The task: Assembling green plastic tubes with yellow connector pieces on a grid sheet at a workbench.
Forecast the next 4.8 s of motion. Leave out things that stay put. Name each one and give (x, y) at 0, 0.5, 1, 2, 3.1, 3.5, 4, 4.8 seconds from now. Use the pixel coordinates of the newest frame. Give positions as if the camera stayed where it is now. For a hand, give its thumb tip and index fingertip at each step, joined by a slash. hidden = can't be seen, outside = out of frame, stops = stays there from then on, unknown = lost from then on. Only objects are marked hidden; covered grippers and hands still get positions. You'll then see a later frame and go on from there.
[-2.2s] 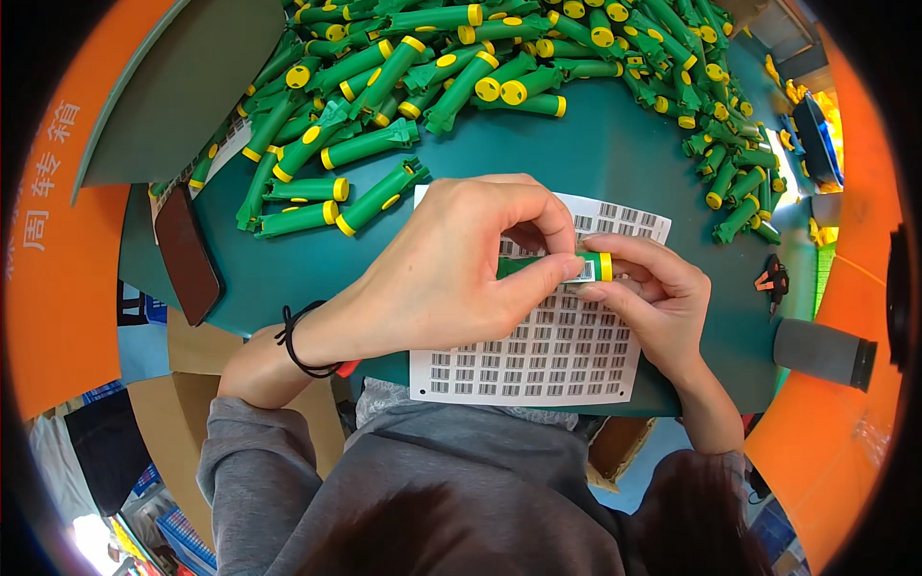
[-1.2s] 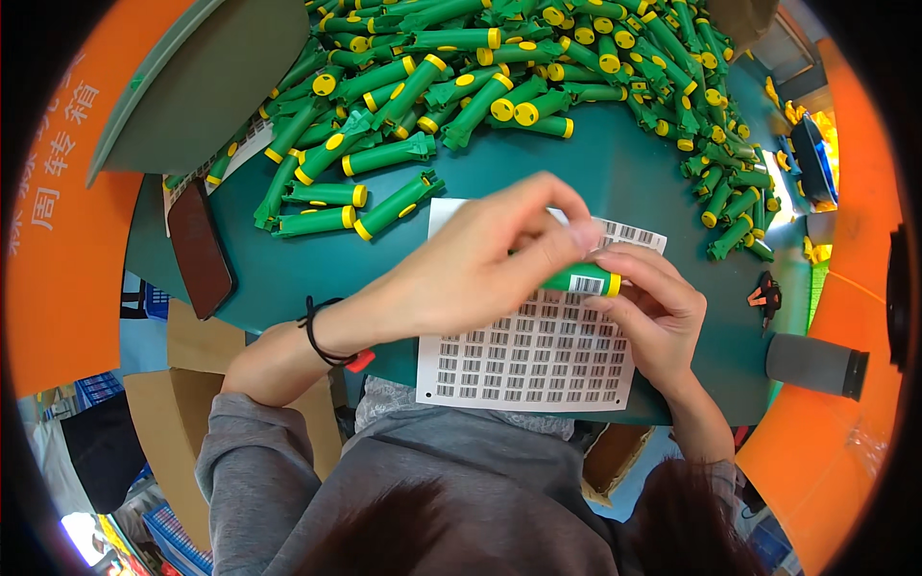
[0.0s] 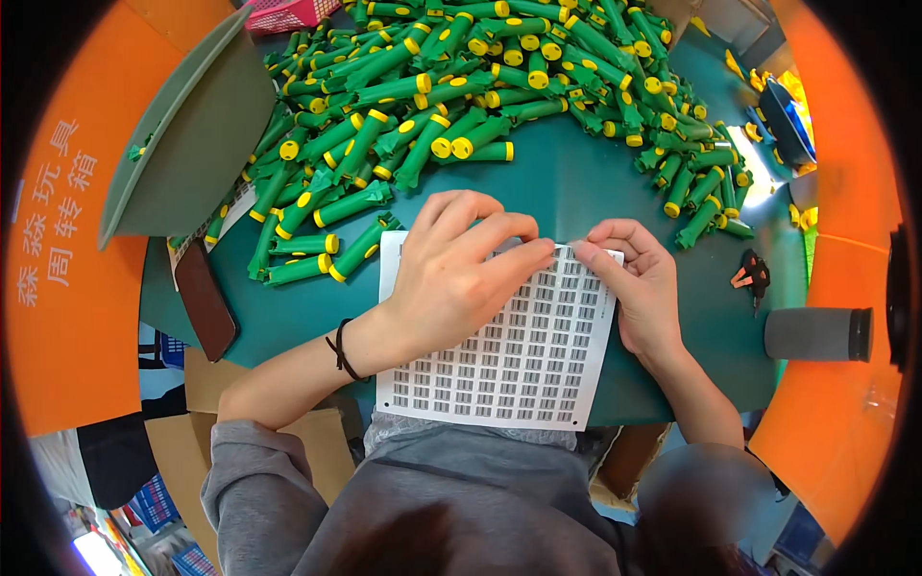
green tube with yellow cap: (483, 151) (485, 152) (548, 226) (520, 263) hidden hidden hidden hidden
green tube with yellow cap: (534, 109) (534, 109) (534, 109) (534, 109) (534, 109) (534, 109) (536, 115) (525, 282)
white barcode sticker sheet: (500, 334) (476, 332) (476, 332) (476, 332) (481, 337) (471, 334) (467, 325) (467, 325)
small barcode sticker: (562, 251) (558, 287) (519, 196) (552, 267) hidden hidden hidden hidden
small barcode sticker: hidden hidden hidden hidden hidden (548, 258) (542, 248) (541, 291)
left hand: (530, 265)/(542, 243) (539, 295)/(548, 281) (490, 216)/(491, 201) (534, 269)/(531, 255) (189, 89)/(177, 62) (526, 267)/(530, 254) (524, 252)/(520, 238) (513, 292)/(511, 281)
right hand: (584, 253)/(591, 235) (505, 168)/(508, 140) (597, 235)/(587, 200) (566, 293)/(570, 243) (585, 254)/(590, 243) (582, 259)/(585, 253) (563, 134)/(566, 107) (562, 305)/(559, 253)

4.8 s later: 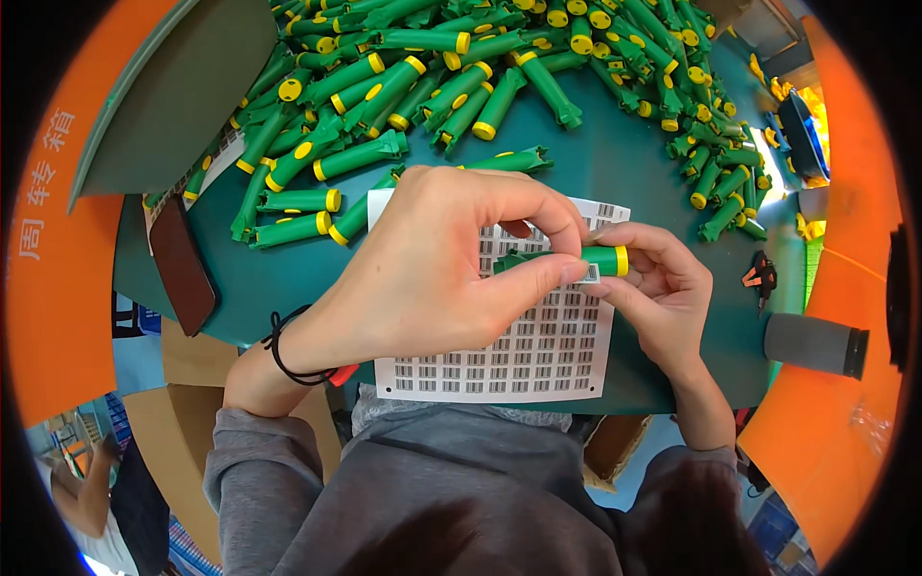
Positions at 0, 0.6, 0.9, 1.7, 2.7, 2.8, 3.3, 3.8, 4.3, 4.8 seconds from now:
green tube with yellow cap: (565, 261) (550, 273) (558, 271) hidden hidden hidden hidden hidden hidden hidden
green tube with yellow cap: (547, 89) (547, 89) (547, 89) (547, 89) (547, 89) (547, 89) (547, 89) (606, 189) (602, 217) (553, 239)
white barcode sticker sheet: (497, 305) (497, 305) (497, 305) (490, 302) (466, 319) (466, 320) (496, 313) stops
small barcode sticker: hidden hidden hidden hidden (580, 229) (582, 230) (559, 154) (518, 50) (548, 106) (581, 250)
right hand: (594, 289)/(597, 232) (577, 301)/(582, 244) (587, 299)/(594, 240) (601, 236)/(609, 204) (603, 233)/(587, 229) (604, 233)/(587, 230) (583, 163)/(603, 128) (603, 231)/(599, 163) (617, 256)/(630, 195) (594, 270)/(598, 217)

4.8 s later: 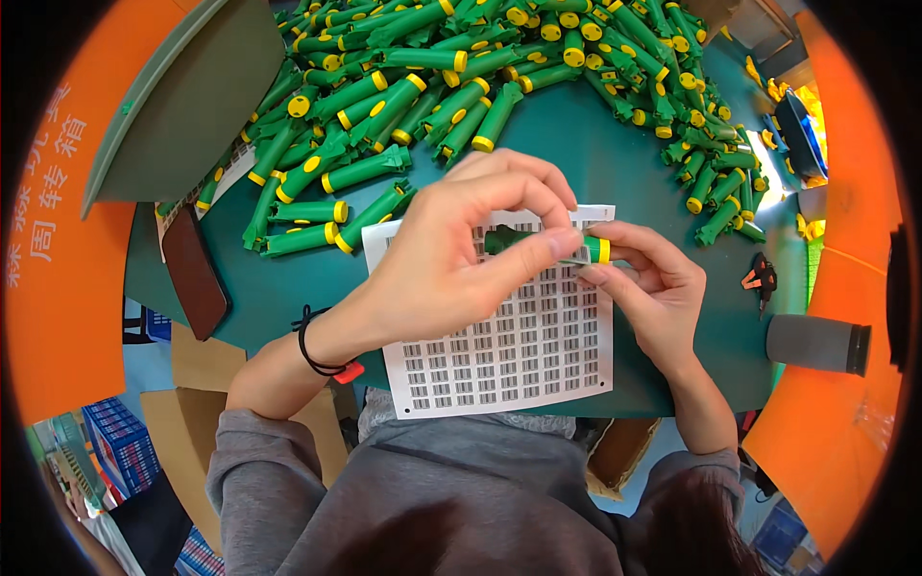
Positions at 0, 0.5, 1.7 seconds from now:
green tube with yellow cap: (547, 245) (545, 257) (96, 76)
left hand: (554, 239)/(552, 227) (561, 253)/(552, 246) (104, 65)/(112, 69)

